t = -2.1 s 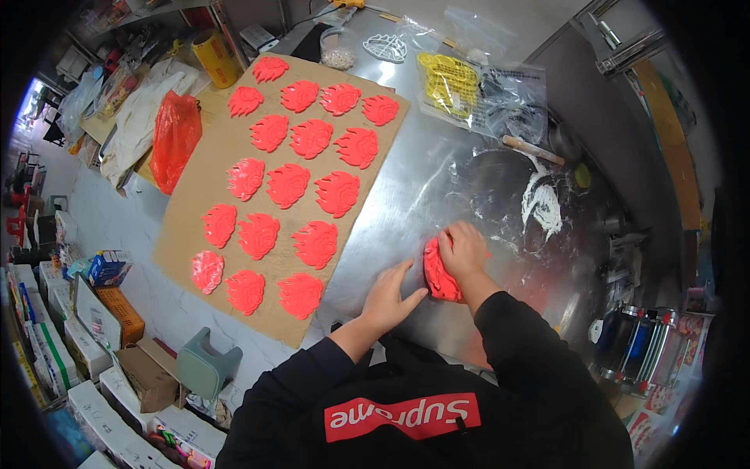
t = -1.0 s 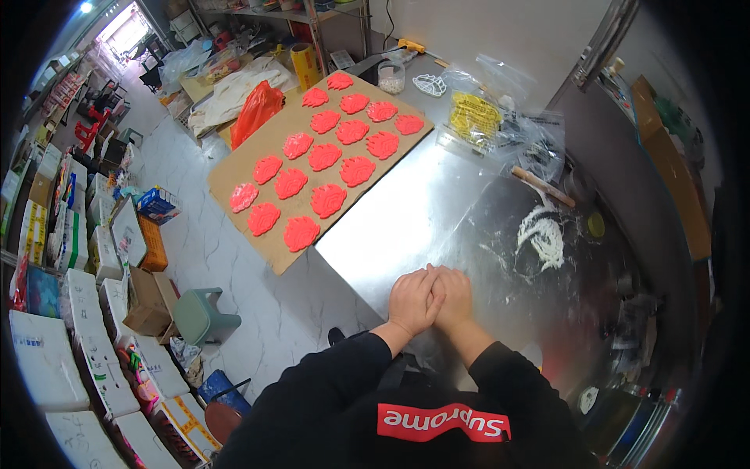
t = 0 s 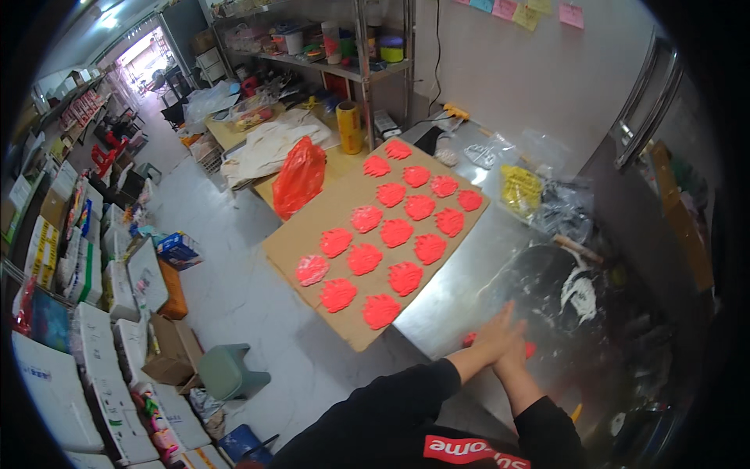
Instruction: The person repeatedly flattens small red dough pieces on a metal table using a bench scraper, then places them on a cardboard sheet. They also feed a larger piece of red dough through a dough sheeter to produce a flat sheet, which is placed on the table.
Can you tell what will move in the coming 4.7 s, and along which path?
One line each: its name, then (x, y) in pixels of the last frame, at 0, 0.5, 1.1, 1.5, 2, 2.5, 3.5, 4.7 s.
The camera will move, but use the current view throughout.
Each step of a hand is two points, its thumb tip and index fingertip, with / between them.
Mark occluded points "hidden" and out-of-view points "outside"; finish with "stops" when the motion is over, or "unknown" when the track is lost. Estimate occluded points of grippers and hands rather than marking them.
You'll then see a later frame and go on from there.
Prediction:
large piece of red dough: (498, 346) (497, 332) (508, 329) (474, 367) (484, 367) (477, 371) hidden hidden
left hand: (518, 326)/(508, 304) (515, 345)/(518, 331) (504, 298)/(493, 291) (499, 373)/(498, 353) (487, 373)/(491, 352) (469, 339)/(463, 336) unknown
right hand: (492, 335)/(497, 334) (486, 320)/(491, 314) (489, 303)/(492, 300) (495, 369)/(500, 354) (489, 376)/(499, 355) (497, 379)/(501, 376) unknown

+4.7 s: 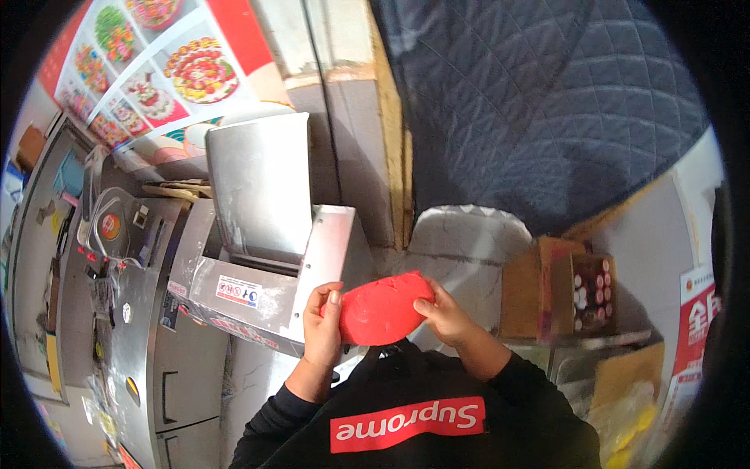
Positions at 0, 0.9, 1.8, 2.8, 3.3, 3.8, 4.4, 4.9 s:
large piece of red dough: (384, 310) (261, 241) (279, 243) hidden hidden (311, 321) (200, 357) (239, 290)
left hand: (335, 294)/(341, 287) (248, 369)/(237, 373) (214, 332)/(216, 332) (267, 329)/(271, 326) (209, 324)/(210, 320) (310, 317)/(317, 318) (224, 349)/(216, 357) (246, 295)/(220, 299)
right hand: (415, 300)/(409, 277) (258, 233)/(253, 216) (282, 243)/(265, 225) (283, 253)/(271, 247) (282, 256)/(274, 250) (262, 277)/(245, 267) (254, 301)/(229, 292) (253, 288)/(249, 270)

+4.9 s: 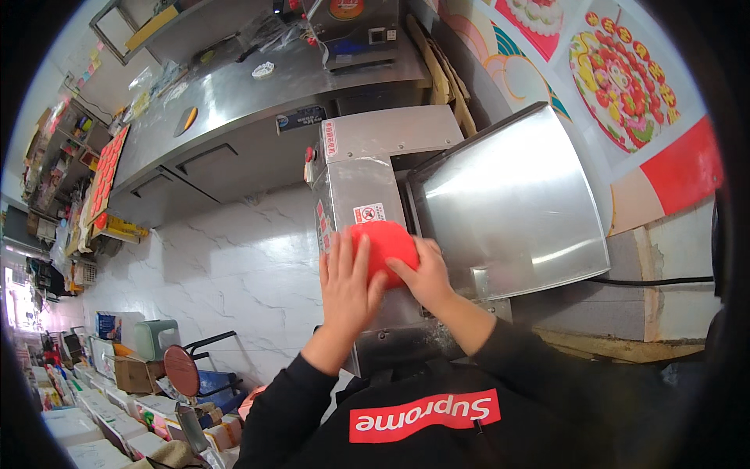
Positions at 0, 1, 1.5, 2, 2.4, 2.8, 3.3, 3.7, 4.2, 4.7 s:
large piece of red dough: (381, 251) (424, 235) (345, 237) (278, 238) (371, 271) (373, 258) (458, 235) (430, 249) (376, 266) (338, 278)
left hand: (381, 273)/(359, 240) (309, 262)/(308, 264) (370, 282)/(376, 284) (290, 246)/(275, 246) (385, 307)/(385, 282) (352, 233)/(333, 231) (348, 203)/(331, 191) (311, 263)/(322, 270) (363, 272)/(377, 281) (339, 268)/(342, 272)
right hand: (391, 264)/(407, 241) (427, 245)/(432, 221) (376, 270)/(386, 238) (372, 270)/(373, 231) (399, 306)/(403, 274) (382, 228)/(395, 212) (463, 226)/(470, 207) (432, 234)/(432, 220) (410, 216)/(412, 210) (377, 249)/(376, 224)

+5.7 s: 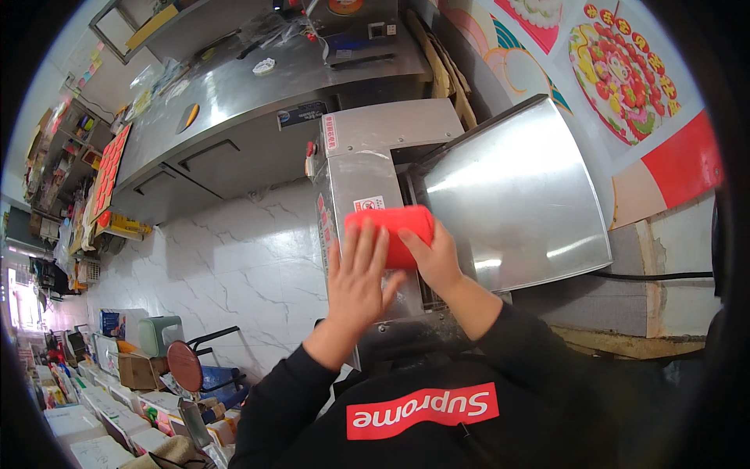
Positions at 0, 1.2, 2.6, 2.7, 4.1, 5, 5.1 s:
large piece of red dough: (390, 237) (425, 219) (372, 260) (373, 260) (437, 233) (356, 271) (350, 270)
left hand: (395, 270)/(376, 230) (312, 250)/(318, 255) (384, 307)/(381, 274) (382, 305)/(376, 272) (318, 254)/(320, 256) (354, 263)/(357, 269) (345, 262)/(351, 266)
right hand: (398, 232)/(405, 215) (425, 235)/(431, 209) (396, 302)/(399, 274) (396, 293)/(401, 267) (443, 229)/(453, 204) (316, 190)/(316, 180) (317, 190)/(317, 179)

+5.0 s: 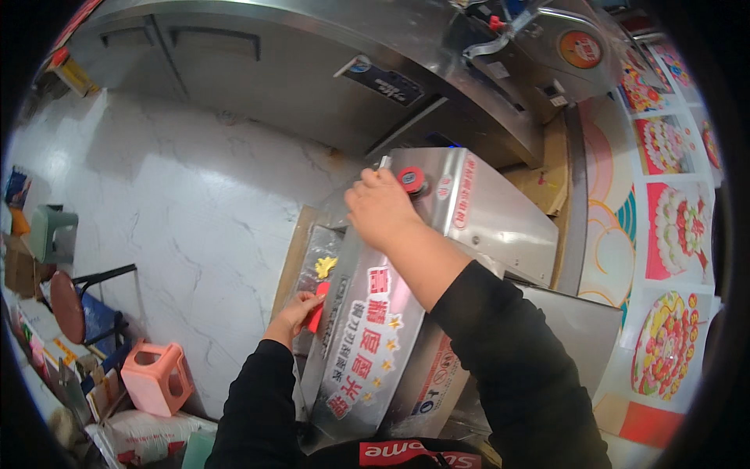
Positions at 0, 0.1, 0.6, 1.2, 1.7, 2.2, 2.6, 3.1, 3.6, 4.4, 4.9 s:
large piece of red dough: (319, 306) (317, 307) (294, 292) outside (21, 333) (30, 244) hidden (80, 31) outside outside outside
left hand: (322, 298)/(320, 301) (317, 298)/(316, 300) (291, 298)/(278, 283) outside/(117, 429) unknown
right hand: (354, 218)/(360, 201) (353, 216)/(360, 197) (364, 277)/(350, 233) outside/(332, 457) unknown

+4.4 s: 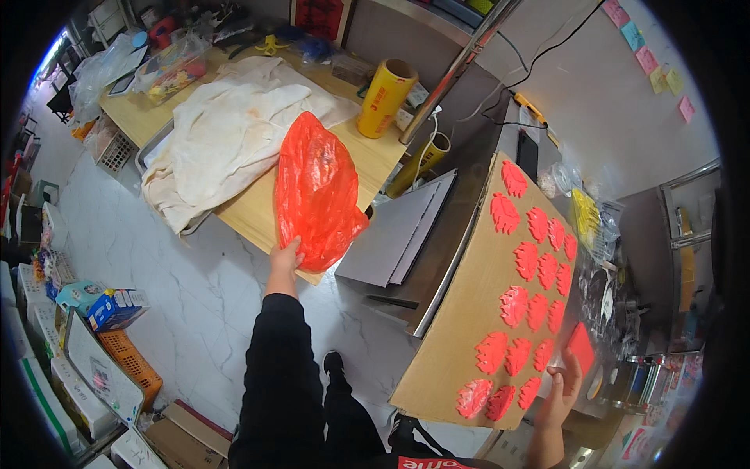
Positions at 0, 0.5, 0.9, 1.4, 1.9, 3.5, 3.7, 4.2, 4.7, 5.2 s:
red plastic bag: (316, 193) (522, 273) (568, 416) (577, 356) (564, 355) hidden (581, 373) stops
cardboard sheet with red dough shapes: (506, 305) (506, 305) (506, 305) (506, 305) (506, 305) (506, 305) (506, 305) (506, 305) (508, 320) (515, 317)
left hand: (296, 237)/(280, 237) (475, 425)/(490, 416) (550, 458)/(570, 439) (571, 355)/(583, 342) (548, 353)/(564, 321) unknown
right hand: (558, 375)/(570, 355) (546, 425)/(600, 367) (574, 415)/(576, 402) (580, 392)/(585, 387) (563, 385)/(580, 357) unknown

